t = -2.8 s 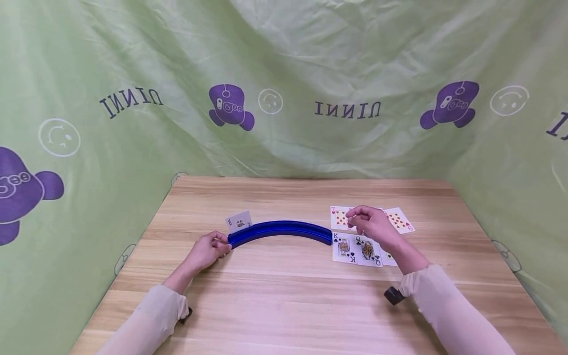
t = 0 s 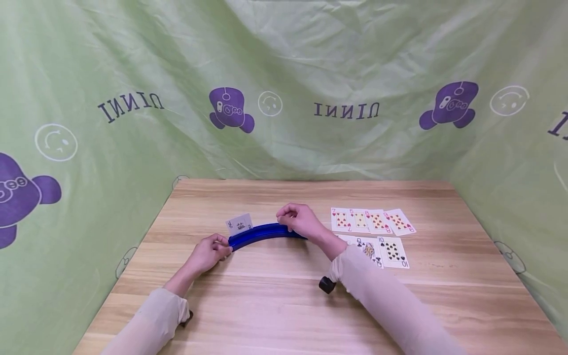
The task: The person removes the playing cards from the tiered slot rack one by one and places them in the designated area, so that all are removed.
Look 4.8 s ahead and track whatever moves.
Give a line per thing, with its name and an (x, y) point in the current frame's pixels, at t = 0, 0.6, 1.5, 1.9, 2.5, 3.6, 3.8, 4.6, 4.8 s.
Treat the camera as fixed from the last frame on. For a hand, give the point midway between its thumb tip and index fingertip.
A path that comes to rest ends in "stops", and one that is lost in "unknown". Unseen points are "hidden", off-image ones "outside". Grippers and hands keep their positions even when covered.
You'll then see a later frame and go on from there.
joker playing card: (240, 227) (240, 227) (240, 227) (241, 226) (245, 224) (271, 217) (275, 217) (298, 217) (303, 217)
right hand: (278, 220) (265, 220) (252, 219) (249, 219) (251, 216) (280, 210) (283, 210) (307, 209) (312, 208)

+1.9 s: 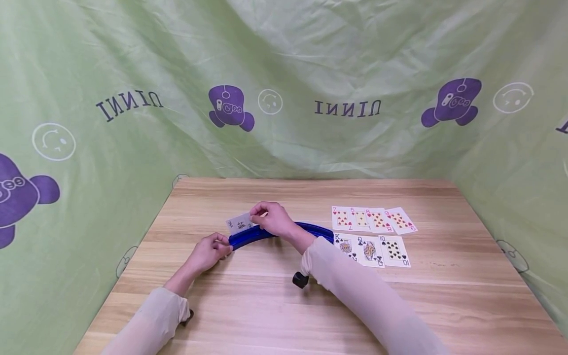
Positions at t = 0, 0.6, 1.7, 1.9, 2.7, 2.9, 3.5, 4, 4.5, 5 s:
joker playing card: (241, 225) (245, 223) (271, 216) (275, 217) (298, 217) (304, 217) (321, 217) (333, 217) (352, 219) (368, 222)
right hand: (249, 218) (251, 216) (280, 209) (283, 209) (307, 208) (313, 208) (331, 208) (344, 208) (364, 211) (381, 213)

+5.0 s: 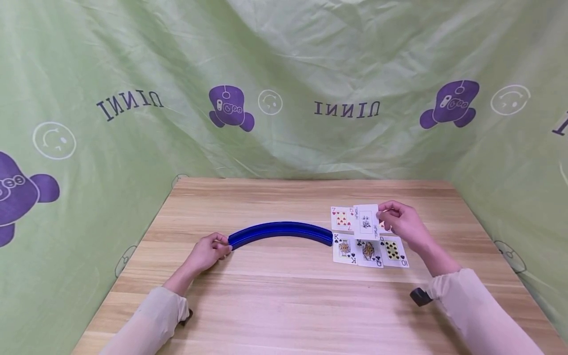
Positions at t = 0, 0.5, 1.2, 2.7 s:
joker playing card: (367, 222) (379, 225) (403, 232) (419, 252)
right hand: (380, 213) (393, 216) (416, 222) unknown

